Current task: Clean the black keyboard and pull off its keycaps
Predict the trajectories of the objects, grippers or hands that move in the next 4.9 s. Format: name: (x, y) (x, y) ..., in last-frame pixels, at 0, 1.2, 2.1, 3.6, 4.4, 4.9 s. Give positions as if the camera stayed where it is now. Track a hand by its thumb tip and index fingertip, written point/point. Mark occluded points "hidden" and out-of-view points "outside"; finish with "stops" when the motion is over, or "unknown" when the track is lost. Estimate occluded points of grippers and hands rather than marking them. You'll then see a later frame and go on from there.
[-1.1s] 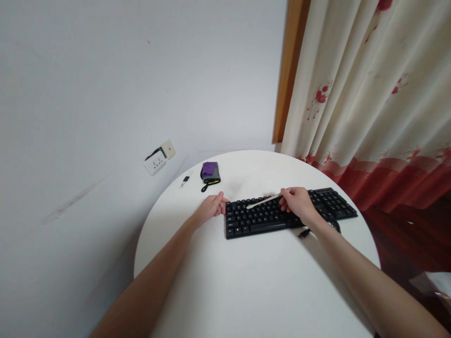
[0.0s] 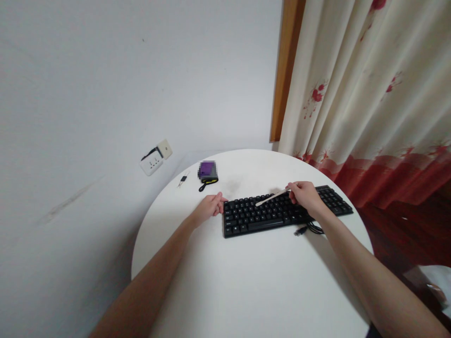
cream-colored toothbrush: (274, 196) (292, 193) (310, 190) (352, 185) (288, 186) (235, 211)
right hand: (289, 185)/(286, 191) (305, 183)/(302, 186) (323, 179)/(319, 185) (380, 171)/(370, 176) (305, 177)/(303, 178) (250, 198)/(250, 201)

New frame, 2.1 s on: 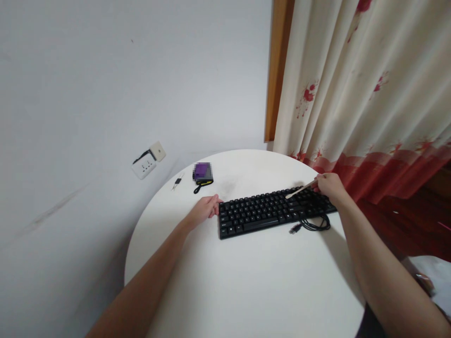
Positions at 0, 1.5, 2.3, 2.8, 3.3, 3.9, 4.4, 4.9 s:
cream-colored toothbrush: (304, 188) (344, 182) (281, 185) (230, 212) (237, 210) (248, 207) (254, 205) (260, 204)
right hand: (316, 177)/(312, 183) (370, 167)/(361, 173) (298, 176)/(295, 177) (245, 199)/(244, 202) (253, 197)/(253, 200) (263, 195)/(262, 198) (271, 192)/(269, 200) (276, 192)/(274, 203)

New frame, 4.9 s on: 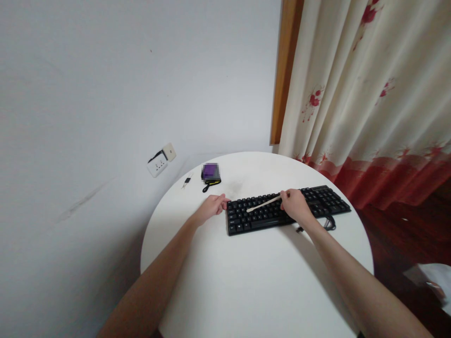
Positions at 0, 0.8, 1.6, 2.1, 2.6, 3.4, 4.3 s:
cream-colored toothbrush: (266, 203) (273, 202) (281, 198) (282, 198) (282, 199) (316, 194) (352, 186)
right hand: (282, 192)/(280, 202) (288, 191)/(289, 202) (296, 188)/(296, 198) (297, 187)/(296, 196) (297, 188)/(294, 191) (331, 186)/(329, 190) (369, 175)/(368, 182)

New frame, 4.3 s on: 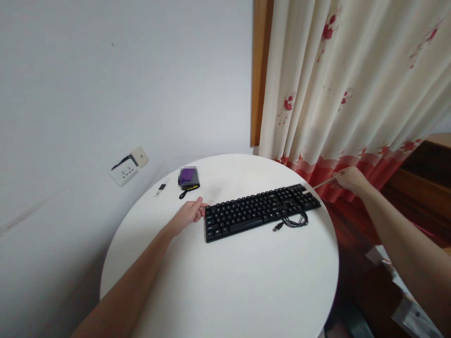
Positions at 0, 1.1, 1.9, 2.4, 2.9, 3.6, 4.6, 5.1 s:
cream-colored toothbrush: (321, 184) (248, 200) (222, 219) (231, 217) (234, 216) (238, 213) (262, 207) (280, 202)
right hand: (334, 174)/(334, 179) (261, 186)/(261, 192) (238, 204)/(239, 209) (245, 204)/(247, 209) (247, 203)/(249, 209) (252, 200)/(253, 206) (276, 196)/(276, 201) (293, 192)/(293, 196)

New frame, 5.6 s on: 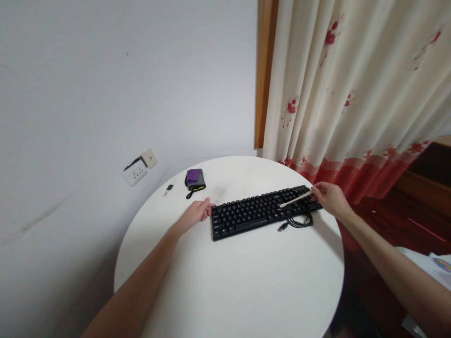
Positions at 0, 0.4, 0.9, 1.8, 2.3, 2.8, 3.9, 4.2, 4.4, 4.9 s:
cream-colored toothbrush: (298, 198) (308, 196) (325, 190) (335, 180) (252, 205) (224, 225) (243, 219) (248, 217) (253, 215) (270, 211)
right hand: (311, 189)/(311, 191) (321, 186)/(321, 189) (337, 182)/(336, 184) (354, 178)/(353, 179) (268, 193)/(269, 198) (238, 210)/(242, 217) (255, 204)/(258, 212) (260, 203)/(263, 209) (265, 202)/(266, 203) (284, 200)/(283, 204)

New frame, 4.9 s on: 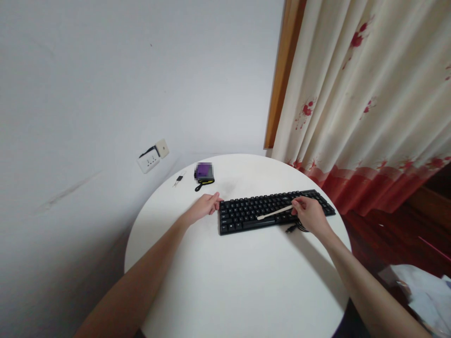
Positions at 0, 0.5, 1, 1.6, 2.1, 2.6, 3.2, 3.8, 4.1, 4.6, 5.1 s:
cream-colored toothbrush: (278, 211) (301, 206) (316, 204) (328, 202) (342, 199) (320, 201) (284, 205) (236, 238) (235, 235) (238, 234) (260, 230)
right hand: (293, 201)/(292, 206) (315, 197)/(315, 202) (331, 195)/(330, 200) (342, 193)/(341, 198) (357, 191)/(356, 196) unknown

